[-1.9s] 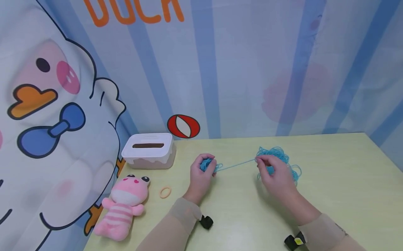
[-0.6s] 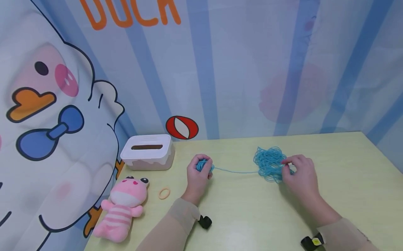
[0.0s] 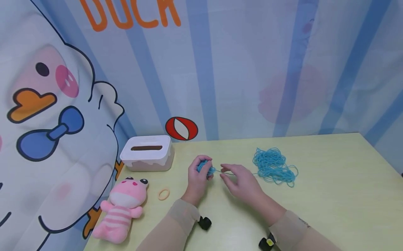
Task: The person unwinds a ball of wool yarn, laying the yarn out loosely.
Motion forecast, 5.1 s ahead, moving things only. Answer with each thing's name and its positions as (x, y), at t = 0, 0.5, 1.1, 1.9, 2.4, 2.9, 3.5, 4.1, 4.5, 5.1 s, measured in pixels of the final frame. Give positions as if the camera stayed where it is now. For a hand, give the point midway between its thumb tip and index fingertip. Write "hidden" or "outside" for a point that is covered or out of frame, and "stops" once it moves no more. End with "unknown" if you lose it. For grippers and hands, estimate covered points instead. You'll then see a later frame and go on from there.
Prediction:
loose blue yarn pile: (273, 166) (273, 166) (273, 166) (273, 166) (273, 166) (268, 164) (265, 156) stops
left hand: (210, 157) (210, 156) (208, 154) (203, 154) (206, 155) (206, 155) (208, 155) (209, 156) (208, 156) (206, 154)
right hand: (219, 167) (228, 165) (260, 156) (285, 162) (279, 165) (267, 174) (262, 164) (219, 168) (217, 170) (244, 164)

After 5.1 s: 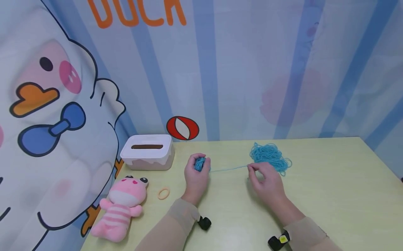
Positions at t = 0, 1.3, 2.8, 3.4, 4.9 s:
right hand: (245, 165) (277, 171) (227, 171) (253, 164) (270, 163)

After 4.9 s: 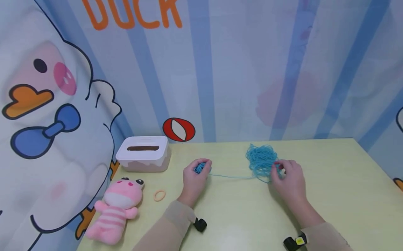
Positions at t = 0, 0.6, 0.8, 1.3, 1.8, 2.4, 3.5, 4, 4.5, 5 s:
right hand: (266, 164) (213, 173) (216, 173) (240, 165) (264, 163) (277, 169) (225, 167) (226, 163) (245, 155) (264, 158)

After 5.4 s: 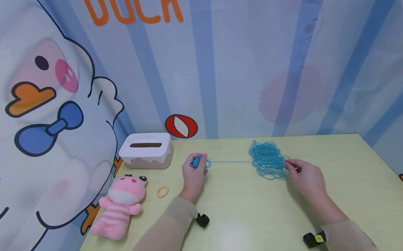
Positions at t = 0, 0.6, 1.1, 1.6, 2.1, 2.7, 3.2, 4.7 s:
left hand: (206, 152) (210, 154) (213, 156) (213, 156) (213, 156) (210, 154) (207, 152) (213, 155)
right hand: (277, 160) (269, 162) (221, 163) (222, 160) (220, 163) (249, 152) (271, 155) (225, 160)

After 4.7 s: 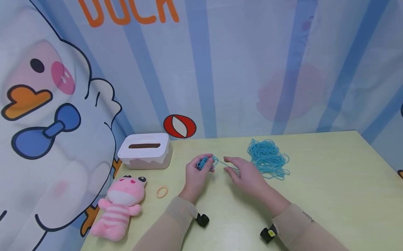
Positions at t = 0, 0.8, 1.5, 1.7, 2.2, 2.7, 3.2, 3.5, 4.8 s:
right hand: (224, 159) (240, 153) (272, 154) (278, 157) (278, 167) (252, 159) (221, 161) (230, 156) (281, 164)

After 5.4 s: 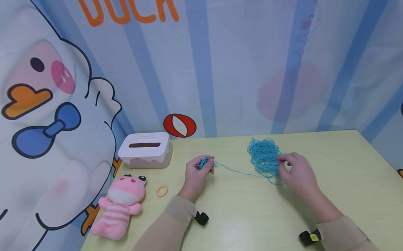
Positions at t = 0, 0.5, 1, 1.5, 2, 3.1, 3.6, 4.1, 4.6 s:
right hand: (269, 161) (219, 161) (235, 156) (260, 156) (281, 162) (217, 160) (234, 156) (260, 156) (276, 157)

